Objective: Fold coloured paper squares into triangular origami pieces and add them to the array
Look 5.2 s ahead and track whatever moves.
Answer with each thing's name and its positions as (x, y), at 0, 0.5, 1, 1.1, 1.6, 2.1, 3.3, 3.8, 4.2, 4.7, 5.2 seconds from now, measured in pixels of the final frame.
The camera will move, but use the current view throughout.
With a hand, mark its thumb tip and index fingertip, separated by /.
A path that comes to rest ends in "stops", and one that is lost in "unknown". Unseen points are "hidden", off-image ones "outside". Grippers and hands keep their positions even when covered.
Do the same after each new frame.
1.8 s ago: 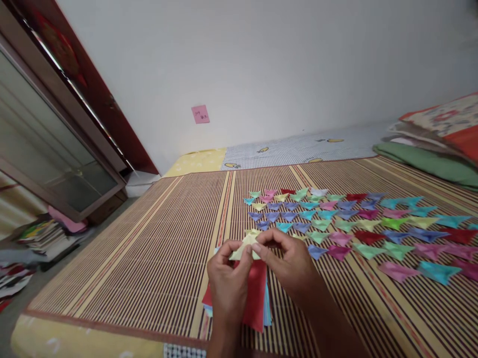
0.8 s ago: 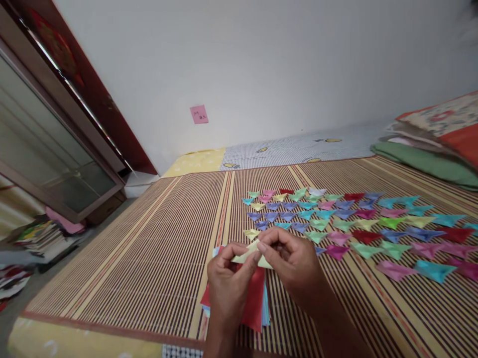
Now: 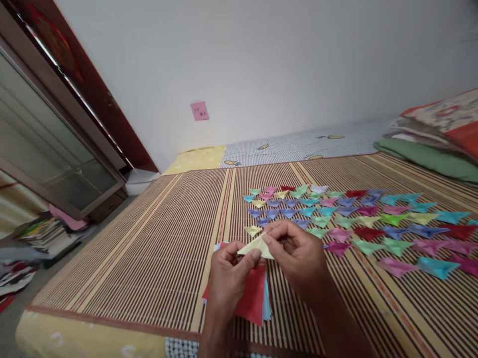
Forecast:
pale yellow folded paper: (257, 248) (254, 256) (249, 243) (248, 243) (245, 241) (253, 242) (252, 243) (245, 237) (250, 240) (264, 254) (252, 248)
left hand: (263, 249)/(258, 259) (270, 257)/(263, 267) (249, 244)/(249, 251) (249, 245)/(248, 250) (248, 243)/(245, 251) (252, 246)/(248, 254) (245, 241)/(245, 246) (240, 240)/(237, 244) (246, 240)/(244, 246) (257, 244)/(256, 251) (251, 242)/(246, 243)
right hand: (265, 235)/(269, 243) (260, 246)/(265, 253) (248, 247)/(257, 249) (247, 247)/(257, 250) (256, 237)/(251, 242) (263, 232)/(263, 245) (257, 243)/(265, 255) (255, 250)/(261, 261) (256, 243)/(256, 239) (271, 227)/(266, 240) (262, 234)/(260, 244)

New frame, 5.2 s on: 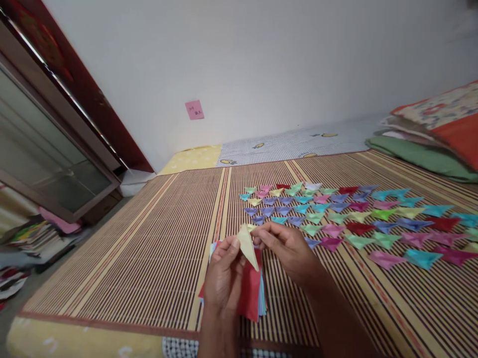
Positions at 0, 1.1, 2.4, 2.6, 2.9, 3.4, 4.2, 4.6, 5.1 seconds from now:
pale yellow folded paper: (247, 246) (241, 233) (247, 242) (244, 244) (248, 247) (248, 241) (254, 258) (255, 258) (242, 253)
left hand: (246, 240)/(241, 241) (239, 234)/(235, 236) (240, 246)/(250, 226) (235, 249)/(244, 223) (242, 250)/(251, 222) (242, 235)/(250, 227) (255, 243)/(268, 258) (251, 241)/(259, 264) (240, 241)/(242, 254)
right hand: (257, 233)/(255, 242) (250, 236)/(250, 247) (252, 238)/(243, 233) (252, 238)/(241, 229) (247, 236)/(247, 231) (251, 232)/(251, 229) (249, 235)/(252, 247) (250, 236)/(254, 245) (248, 241)/(255, 250)

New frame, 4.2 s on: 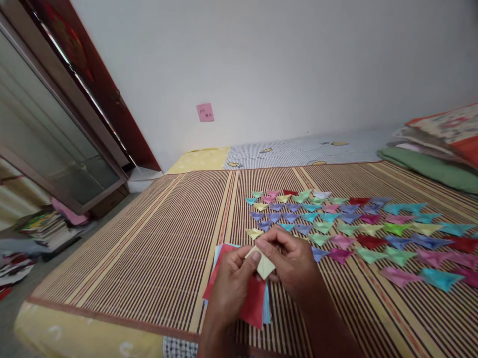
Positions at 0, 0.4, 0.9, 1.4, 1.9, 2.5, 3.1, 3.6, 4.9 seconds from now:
pale yellow folded paper: (262, 263) (263, 263) (249, 256) (249, 261) (244, 261) stops
left hand: (264, 247)/(276, 264) (260, 245)/(267, 269) (248, 244)/(249, 258) (246, 243)/(250, 252) (241, 244)/(242, 253) (240, 246)/(241, 257) (240, 246)/(240, 260) (246, 250)/(249, 255) (240, 247)/(245, 254)
right hand: (258, 239)/(260, 251) (259, 240)/(262, 249) (256, 245)/(262, 255) (251, 249)/(258, 261) (256, 252)/(249, 249) (248, 265)/(237, 265) (242, 258)/(242, 268) (246, 253)/(247, 263) (243, 252)/(246, 265)

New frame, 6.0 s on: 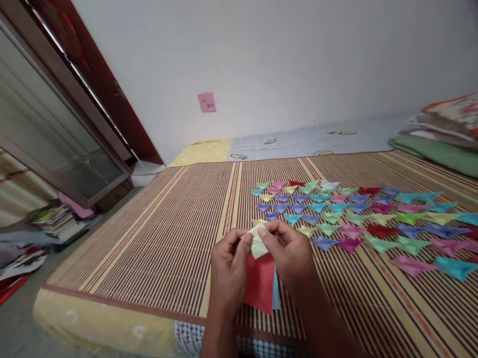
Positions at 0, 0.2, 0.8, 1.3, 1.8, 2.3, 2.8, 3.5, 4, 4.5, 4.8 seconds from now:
pale yellow folded paper: (258, 242) (255, 244) (258, 247) (266, 257) (248, 230) (249, 231) (254, 230) (247, 227) (247, 229) (247, 234) (252, 234)
left hand: (251, 232)/(256, 246) (248, 231)/(251, 249) (254, 236)/(255, 255) (264, 241)/(261, 261) (254, 236)/(251, 234) (248, 232)/(251, 234) (253, 234)/(254, 224) (245, 232)/(248, 231) (246, 235)/(253, 238) (251, 237)/(249, 241) (246, 232)/(250, 234)
right hand: (257, 229)/(259, 237) (255, 232)/(256, 237) (258, 232)/(263, 245) (260, 234)/(265, 245) (260, 237)/(264, 245) (259, 234)/(254, 224) (260, 231)/(258, 236) (258, 233)/(255, 239) (256, 233)/(254, 240) (253, 233)/(252, 239) (258, 231)/(256, 236)

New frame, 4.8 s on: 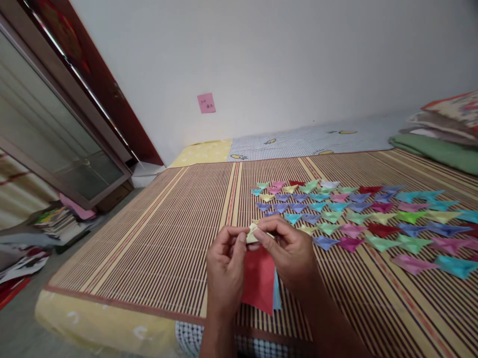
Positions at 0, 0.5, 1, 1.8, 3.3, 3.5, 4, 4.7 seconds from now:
left hand: (246, 232)/(250, 234) (257, 236)/(254, 235) (261, 236)/(258, 233) (268, 237)/(266, 247) (256, 237)/(258, 248) (260, 236)/(264, 251) (257, 235)/(258, 251) (251, 231)/(254, 239)

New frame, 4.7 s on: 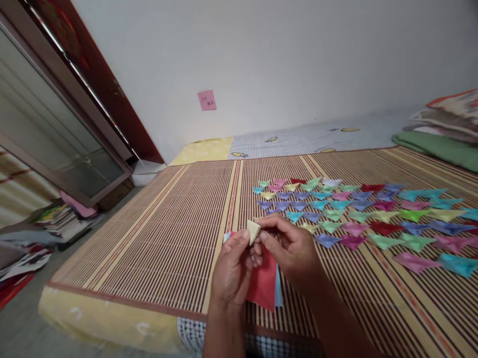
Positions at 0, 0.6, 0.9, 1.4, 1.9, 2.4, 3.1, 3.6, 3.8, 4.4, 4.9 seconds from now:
left hand: (253, 228)/(256, 237) (252, 229)/(260, 246) (252, 231)/(262, 247) (251, 231)/(260, 250) (252, 229)/(245, 230) (250, 230)/(245, 231) (253, 231)/(247, 229) (253, 233)/(250, 228) (252, 231)/(250, 227) (248, 230)/(247, 228) (247, 231)/(245, 234)
right hand: (260, 233)/(255, 231) (259, 232)/(260, 237) (260, 231)/(262, 236) (261, 231)/(259, 232) (266, 230)/(264, 233) (258, 234)/(254, 239) (266, 231)/(253, 232) (257, 232)/(253, 233) (257, 230)/(253, 234) (255, 230)/(254, 236) (255, 233)/(256, 241)

